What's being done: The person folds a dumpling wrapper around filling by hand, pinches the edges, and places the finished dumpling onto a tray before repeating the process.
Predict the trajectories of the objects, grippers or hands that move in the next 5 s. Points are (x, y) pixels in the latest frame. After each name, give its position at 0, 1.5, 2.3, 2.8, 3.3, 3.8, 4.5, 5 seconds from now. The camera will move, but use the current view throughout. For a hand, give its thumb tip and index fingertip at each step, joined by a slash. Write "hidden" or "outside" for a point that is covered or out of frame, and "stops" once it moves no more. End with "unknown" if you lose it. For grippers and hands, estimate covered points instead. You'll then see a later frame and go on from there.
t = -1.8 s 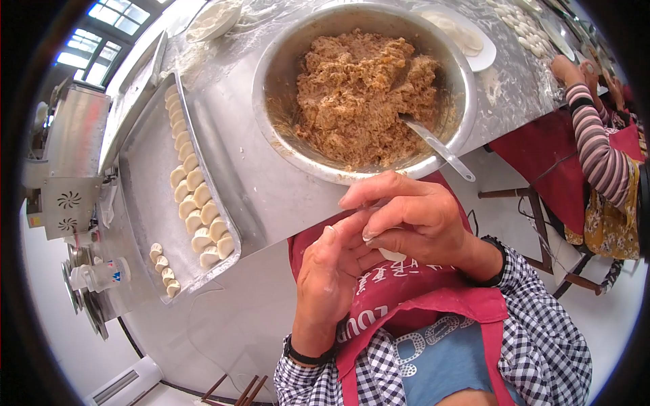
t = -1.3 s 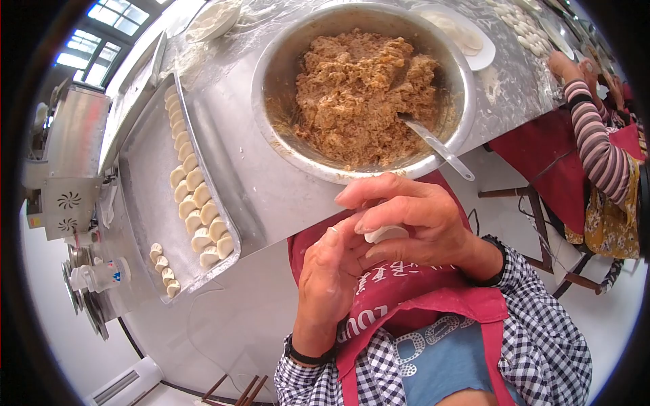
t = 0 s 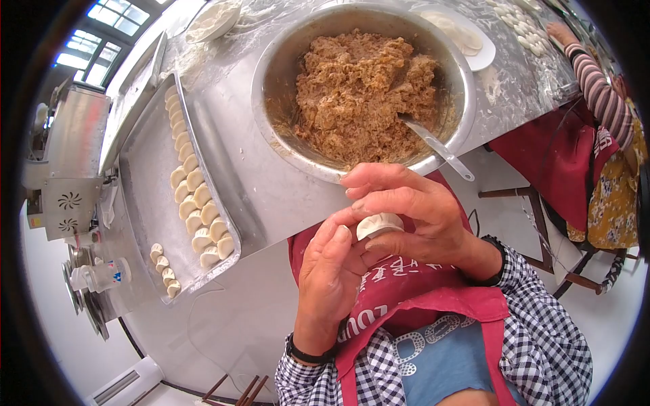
folded white dumpling: (379, 225) (360, 231) (364, 233) (365, 237) (359, 234) (356, 235) (354, 237) (354, 243)
left hand: (337, 228)/(368, 204) (341, 225)/(365, 200) (340, 225)/(360, 197) (335, 224)/(357, 196) (331, 223)/(354, 196) (320, 222)/(347, 197) (327, 225)/(352, 197) (330, 225)/(355, 205)
right hand: (367, 248)/(361, 216) (366, 233)/(367, 223) (367, 245)/(370, 233) (363, 244)/(360, 216) (363, 244)/(353, 212) (360, 266)/(346, 211) (360, 250)/(356, 229) (369, 263)/(348, 229)

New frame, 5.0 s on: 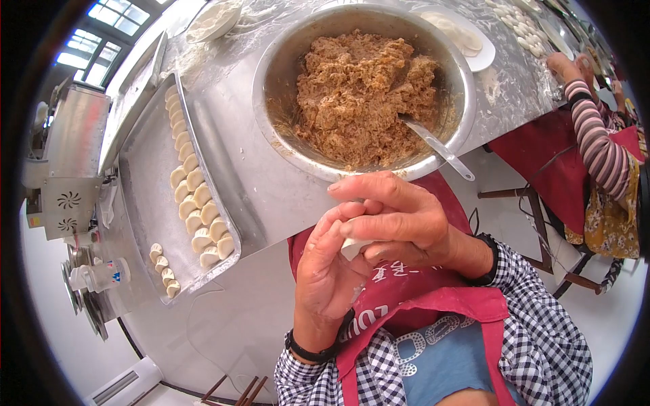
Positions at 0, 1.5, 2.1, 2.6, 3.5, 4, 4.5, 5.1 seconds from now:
folded white dumpling: (354, 243) (367, 229) (369, 228) (364, 231) (360, 240) (364, 243) stops
left hand: (331, 225)/(356, 205) (324, 222)/(362, 197) (326, 220)/(365, 196) (334, 228)/(370, 201) (339, 225)/(377, 202) (341, 226)/(380, 205) (342, 226)/(381, 206) (306, 228)/(355, 208)
right hand: (369, 262)/(349, 229) (366, 252)/(372, 243) (368, 249)/(375, 238) (368, 250)/(374, 239) (366, 245)/(371, 230) (367, 250)/(370, 231) (368, 250)/(371, 235) (367, 250)/(364, 227)

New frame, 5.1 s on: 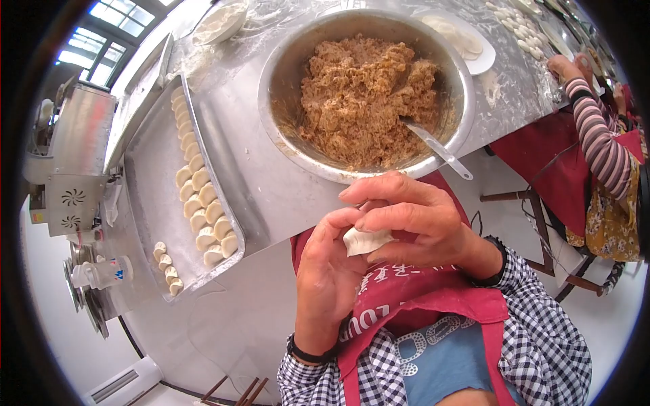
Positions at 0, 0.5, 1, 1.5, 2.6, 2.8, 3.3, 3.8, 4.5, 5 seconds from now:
folded white dumpling: (367, 241) (368, 229) (360, 246) (336, 244) (117, 187) (139, 170) (149, 167) (152, 167) (183, 150) (183, 150)
left hand: (309, 224)/(356, 206) (332, 225)/(370, 202) (325, 226)/(364, 199) (304, 228)/(333, 195) (152, 168)/(153, 163) (166, 162)/(166, 155) (177, 158)/(179, 150) (178, 159)/(182, 152) (179, 162)/(178, 152) (160, 178)/(160, 165)
right hand: (368, 247)/(364, 222) (368, 245)/(371, 236) (369, 247)/(364, 228) (348, 229)/(339, 212) (365, 246)/(358, 239) (363, 244)/(356, 237) (356, 242)/(348, 234) (359, 244)/(350, 236) (453, 214)/(446, 205) (469, 40)/(466, 36)

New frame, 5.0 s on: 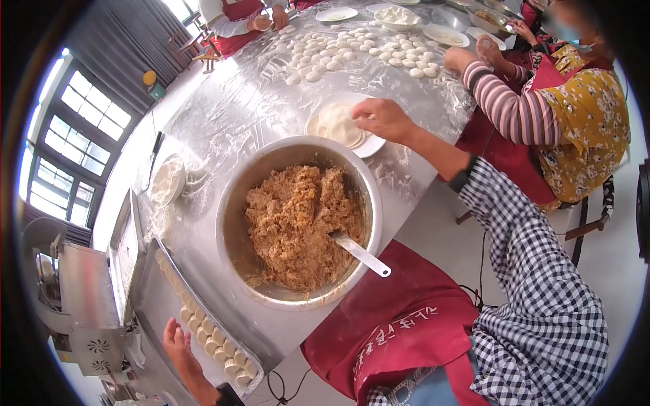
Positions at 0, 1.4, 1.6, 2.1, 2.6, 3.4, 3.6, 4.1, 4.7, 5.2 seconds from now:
round dumpling wrapper: (345, 130) (349, 132) (350, 132) (361, 125) (370, 128) (372, 129) (378, 131) (354, 190) (335, 308) (339, 310)
left hand: (177, 330)/(172, 320) (262, 359)/(258, 343) (265, 357)/(261, 342) (273, 351)/(267, 337) (276, 351)/(273, 339) (281, 347)/(278, 335) (288, 346)/(285, 333) (316, 334)/(314, 312) (325, 317)/(319, 303) (337, 315)/(327, 295)
right hand: (356, 122)/(354, 118) (344, 116)/(347, 114) (344, 121)/(347, 118) (367, 111)/(368, 109) (369, 115)/(366, 110) (381, 128)/(380, 125) (381, 117)/(382, 112) (360, 176)/(344, 158) (341, 300)/(322, 280) (339, 299)/(314, 276)

